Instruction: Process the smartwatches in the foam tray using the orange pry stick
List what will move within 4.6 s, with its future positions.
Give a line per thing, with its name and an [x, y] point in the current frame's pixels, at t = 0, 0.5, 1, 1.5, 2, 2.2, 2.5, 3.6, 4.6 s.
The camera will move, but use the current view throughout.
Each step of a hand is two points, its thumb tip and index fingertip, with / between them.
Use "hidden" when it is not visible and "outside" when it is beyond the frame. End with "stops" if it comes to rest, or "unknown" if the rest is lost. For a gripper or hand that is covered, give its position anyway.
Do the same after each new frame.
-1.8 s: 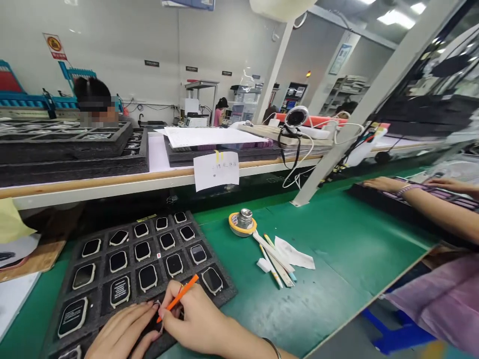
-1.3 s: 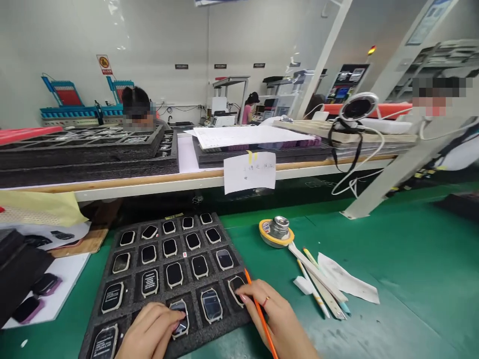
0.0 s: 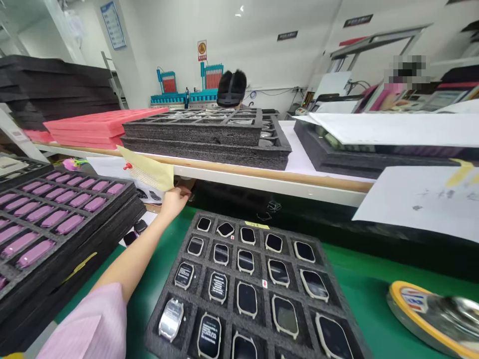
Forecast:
left hand: [194, 196]/[191, 191] [194, 197]/[190, 192] [196, 198]/[193, 199] [224, 219]/[229, 206] [384, 240]/[381, 218] outside outside [474, 136]/[458, 146] outside/[263, 336]

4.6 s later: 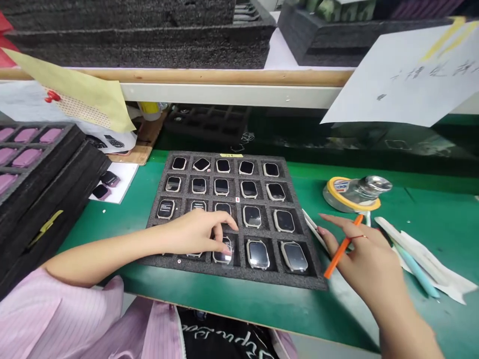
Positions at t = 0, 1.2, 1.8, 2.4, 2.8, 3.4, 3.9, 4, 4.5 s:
orange pry stick: [343, 246] [275, 266] [277, 252] [234, 199] [230, 193] [227, 196] [245, 234] [241, 234] [235, 236]
left hand: [232, 255]/[237, 234] [229, 270]/[236, 251] [227, 252]/[230, 234] [198, 219]/[199, 209] [194, 219]/[198, 211] [194, 219]/[193, 203] [199, 261]/[198, 243] [195, 256]/[196, 243] [191, 254]/[193, 237]
right hand: [321, 229]/[320, 217] [253, 233]/[238, 217] [254, 226]/[243, 210] [208, 189]/[206, 191] [207, 191]/[214, 203] [201, 196]/[208, 204] [211, 223]/[206, 228] [208, 226]/[206, 232] [206, 231]/[206, 241]

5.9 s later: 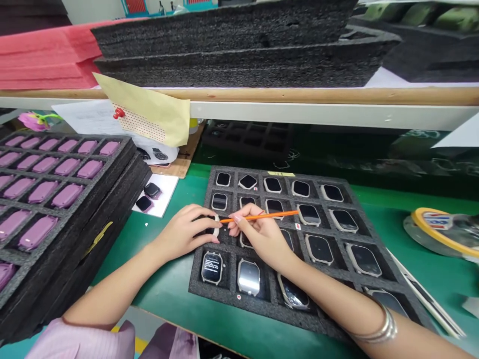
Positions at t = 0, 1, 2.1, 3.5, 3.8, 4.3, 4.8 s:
orange pry stick: [260, 216] [271, 258] [320, 351] [322, 354] stops
left hand: [218, 239]/[220, 227] [216, 288]/[219, 270] [237, 304]/[250, 283] [303, 268]/[298, 270] [299, 272]/[293, 276] [308, 285]/[309, 290] [302, 295]/[301, 267]
right hand: [232, 214]/[234, 220] [239, 258]/[237, 262] [311, 330]/[291, 323] [335, 325]/[311, 314] [331, 323]/[309, 311] [326, 320]/[306, 312] [326, 322]/[310, 314]

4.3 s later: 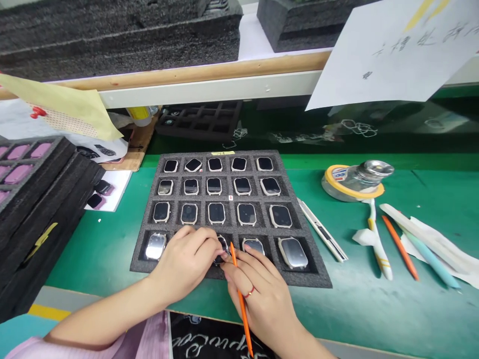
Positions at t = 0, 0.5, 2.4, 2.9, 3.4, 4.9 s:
orange pry stick: [242, 297] [243, 299] hidden [349, 230] stops
black foam tray of silver smartwatches: [221, 208] [221, 208] [221, 208] [221, 208] [213, 217] [186, 189]
left hand: [218, 245]/[220, 250] [220, 255]/[219, 233] unknown
right hand: [233, 269]/[219, 267] [233, 271]/[221, 268] [355, 233]/[326, 218] unknown

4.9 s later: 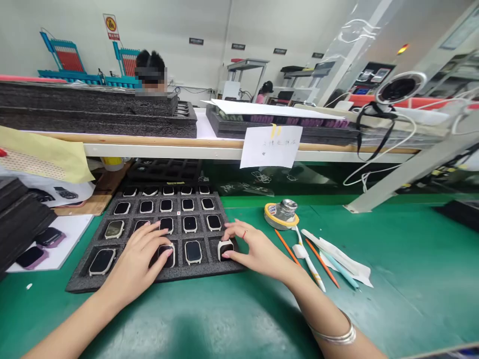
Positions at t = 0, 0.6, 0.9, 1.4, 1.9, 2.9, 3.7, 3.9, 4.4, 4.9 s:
bunch of four silver smartwatches: [180, 253] [180, 253] [180, 253] [160, 249] [175, 251] [198, 263] [199, 293] stops
left hand: [169, 251]/[171, 245] [155, 240]/[153, 243] [147, 245]/[137, 251] [151, 250]/[146, 245] [170, 250]/[166, 244] [193, 257]/[200, 271] [189, 262]/[211, 277] [190, 265]/[210, 272] [217, 317]/[215, 283] [219, 332]/[215, 293]
right hand: [224, 253]/[224, 243] [191, 248]/[189, 246] [191, 248]/[190, 246] [189, 247]/[192, 245] [186, 249]/[193, 242] [210, 240]/[207, 232] [186, 307]/[185, 252] [187, 307]/[186, 252] [184, 319]/[189, 245] [185, 321]/[189, 245]

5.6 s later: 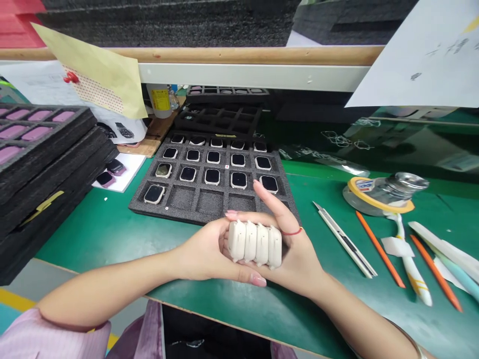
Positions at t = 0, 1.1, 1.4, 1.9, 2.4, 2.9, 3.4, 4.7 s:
bunch of four silver smartwatches: [254, 243] [244, 252] [248, 256] [252, 244] [255, 243] [253, 246] [251, 251] [248, 254]
left hand: [271, 285]/[274, 252] [265, 270]/[269, 239] [264, 275]/[276, 236] [276, 282]/[269, 243] [265, 285]/[269, 235] [262, 256]/[262, 230] [259, 250]/[256, 233] [251, 249]/[255, 229]
right hand: [229, 259]/[255, 183] [252, 283]/[231, 203] [225, 268]/[240, 190] [228, 259]/[260, 187] [229, 257]/[259, 190] [230, 253]/[258, 192] [232, 255]/[261, 199] [229, 254]/[259, 201]

